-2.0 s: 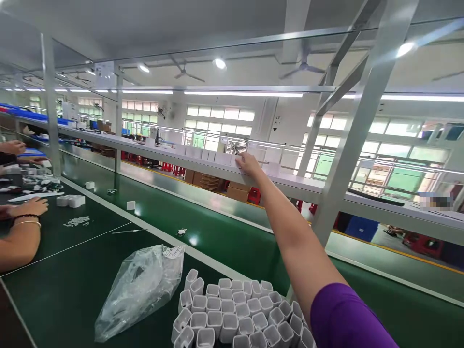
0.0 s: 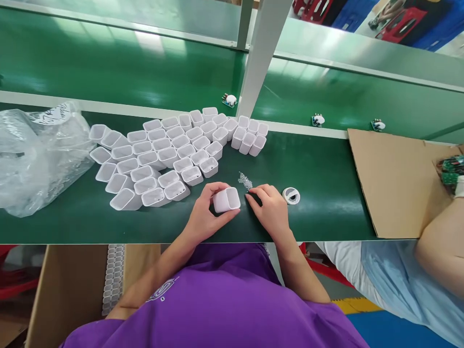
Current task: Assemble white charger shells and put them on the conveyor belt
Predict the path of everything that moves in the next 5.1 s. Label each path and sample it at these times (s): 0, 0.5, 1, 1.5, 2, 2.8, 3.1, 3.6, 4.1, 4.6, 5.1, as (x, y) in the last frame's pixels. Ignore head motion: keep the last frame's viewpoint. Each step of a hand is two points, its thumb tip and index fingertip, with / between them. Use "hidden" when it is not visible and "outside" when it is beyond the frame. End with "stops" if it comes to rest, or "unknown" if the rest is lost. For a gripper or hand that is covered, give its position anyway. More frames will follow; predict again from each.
white charger shell: (227, 200) (227, 199) (205, 192) (209, 191) (219, 193) (222, 197) (222, 196) (219, 193) (215, 201) (215, 202) (224, 200)
left hand: (237, 209)/(227, 190) (238, 211)/(221, 189) (188, 173)/(206, 186) (198, 177)/(218, 175) (219, 196)/(221, 179) (225, 201)/(219, 187) (231, 207)/(216, 190) (229, 205)/(214, 187) (219, 196)/(221, 181) (222, 201)/(220, 184) (231, 207)/(221, 191)
right hand: (249, 192)/(248, 194) (249, 191)/(247, 196) (238, 195)/(234, 191) (236, 192)/(232, 199) (233, 200)/(230, 204) (237, 193)/(233, 195) (239, 192)/(234, 195) (236, 199)/(227, 195) (226, 199)/(221, 196) (227, 202)/(220, 203) (228, 207)/(234, 189)

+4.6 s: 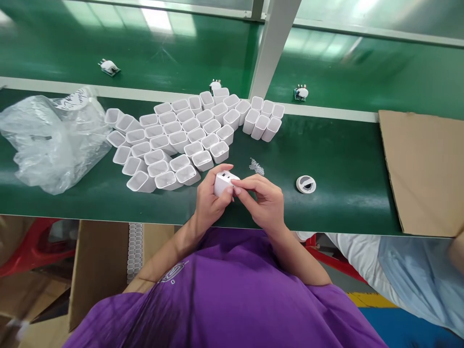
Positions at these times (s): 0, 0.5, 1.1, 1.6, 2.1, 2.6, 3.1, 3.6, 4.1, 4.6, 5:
white charger shell: (225, 184) (235, 182) (310, 83) (287, 75) (113, 62) stops
white charger shell: (271, 130) (271, 130) (271, 130) (271, 130) (257, 165) (234, 177) (235, 179) (235, 180) (235, 180) (230, 178) (235, 178)
left hand: (232, 185)/(230, 168) (242, 192)/(232, 174) (243, 182)/(244, 171) (244, 183)/(246, 176) (249, 191)/(241, 164) (243, 187)/(229, 168) (243, 188)/(233, 170) (245, 193)/(234, 170) (245, 191)/(234, 171) (239, 188)/(220, 169) (244, 190)/(237, 161)
right hand: (238, 185)/(231, 186) (239, 191)/(246, 173) (304, 90)/(309, 67) (285, 89)/(279, 89) (260, 170)/(265, 171) (271, 174)/(265, 176) (265, 171)/(262, 177) (253, 174)/(246, 176) (254, 175)/(245, 174) (258, 183)/(251, 185) (259, 180)/(252, 180)

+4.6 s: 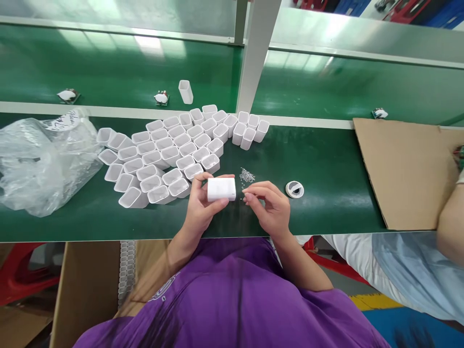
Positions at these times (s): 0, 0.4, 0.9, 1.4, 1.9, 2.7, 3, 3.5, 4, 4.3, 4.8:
white charger shell: (221, 189) (226, 188) (231, 189) (231, 189) (229, 187) (223, 196) stops
round white ring tool: (294, 189) (294, 189) (294, 189) (294, 189) (294, 189) (294, 189) (294, 189) (294, 189) (294, 189) (294, 189) (269, 198)
left hand: (230, 198)/(212, 180) (235, 200)/(228, 172) (236, 201)/(231, 180) (239, 203)/(228, 186) (233, 197)/(225, 183) (226, 195)/(226, 179) (230, 198)/(227, 178) (231, 201)/(226, 189) (232, 202)/(226, 191) (222, 189)/(220, 181) (227, 194)/(224, 182)
right hand: (248, 192)/(241, 195) (248, 189)/(242, 190) (251, 187)/(245, 189) (247, 187)/(240, 188) (242, 192)/(237, 183) (231, 196)/(230, 193) (232, 198)/(232, 194) (233, 201)/(231, 200) (233, 203)/(229, 204) (289, 187)/(299, 176) (264, 192)/(266, 185)

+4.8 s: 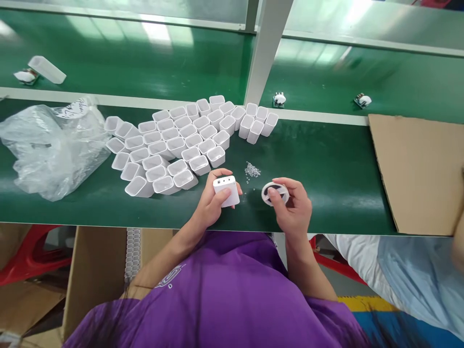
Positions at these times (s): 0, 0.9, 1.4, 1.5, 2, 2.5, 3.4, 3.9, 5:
white charger shell: (226, 190) (228, 196) (231, 199) (231, 196) (228, 194) (226, 191) (277, 89) hidden (144, 82)
white charger shell: (269, 124) (269, 124) (269, 124) (269, 124) (269, 124) (269, 124) (269, 124) (254, 167) (229, 187)
round white ring tool: (275, 193) (252, 200) (255, 203) (257, 198) (295, 183) (291, 187) stops
left hand: (231, 187)/(228, 176) (239, 199)/(233, 189) (242, 199)/(233, 188) (243, 199)/(235, 185) (236, 195)/(233, 182) (240, 196)/(227, 181) (230, 178)/(240, 178) (245, 194)/(238, 172) (231, 184)/(231, 174)
right hand: (269, 187)/(272, 180) (247, 192)/(249, 194) (247, 194)/(247, 198) (250, 188)/(252, 188) (293, 173)/(291, 176) (237, 197)/(236, 186) (273, 94)/(268, 88) (260, 162)/(262, 168) (260, 181)/(256, 188)

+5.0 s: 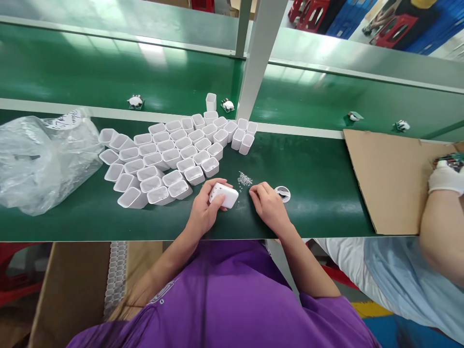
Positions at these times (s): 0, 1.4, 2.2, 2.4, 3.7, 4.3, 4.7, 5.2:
white charger shell: (224, 196) (224, 203) (223, 201) (230, 202) (230, 200) (216, 202) (234, 195) (227, 201)
left hand: (225, 193)/(226, 183) (238, 205)/(232, 195) (236, 205)/(235, 193) (231, 197)/(238, 182) (221, 184)/(230, 180) (206, 175)/(225, 177) (212, 176)/(223, 181) (220, 184)/(229, 188)
right hand: (252, 189)/(249, 197) (239, 196)/(233, 197) (237, 203)/(229, 197) (241, 197)/(232, 191) (229, 205)/(230, 188) (221, 208)/(209, 214) (234, 206)/(235, 186) (230, 206)/(223, 192)

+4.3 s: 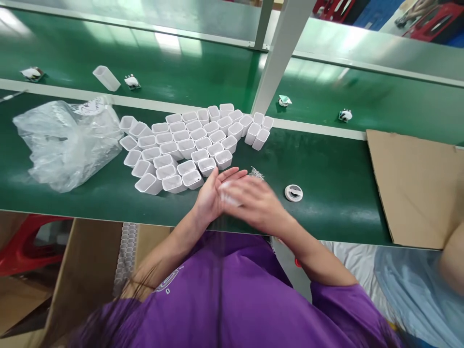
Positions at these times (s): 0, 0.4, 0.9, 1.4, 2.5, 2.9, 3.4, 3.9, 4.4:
white charger shell: (229, 193) (247, 188) (243, 193) (236, 195) (233, 198) (235, 193) hidden (208, 66) (185, 79)
left hand: (218, 167)/(237, 170) (225, 167)/(237, 173) (234, 176)/(242, 181) (233, 174)/(239, 186) (235, 178)/(237, 189) (235, 175)/(238, 186) (230, 174)/(241, 184) (231, 174)/(240, 182) (239, 180)/(242, 184)
right hand: (233, 200)/(220, 204) (248, 199)/(250, 178) (243, 198)/(238, 183) (236, 198)/(230, 181) (234, 200)/(229, 188) (234, 201)/(236, 183) (237, 79)/(247, 19) (212, 80)/(216, 74) (233, 106)/(225, 105)

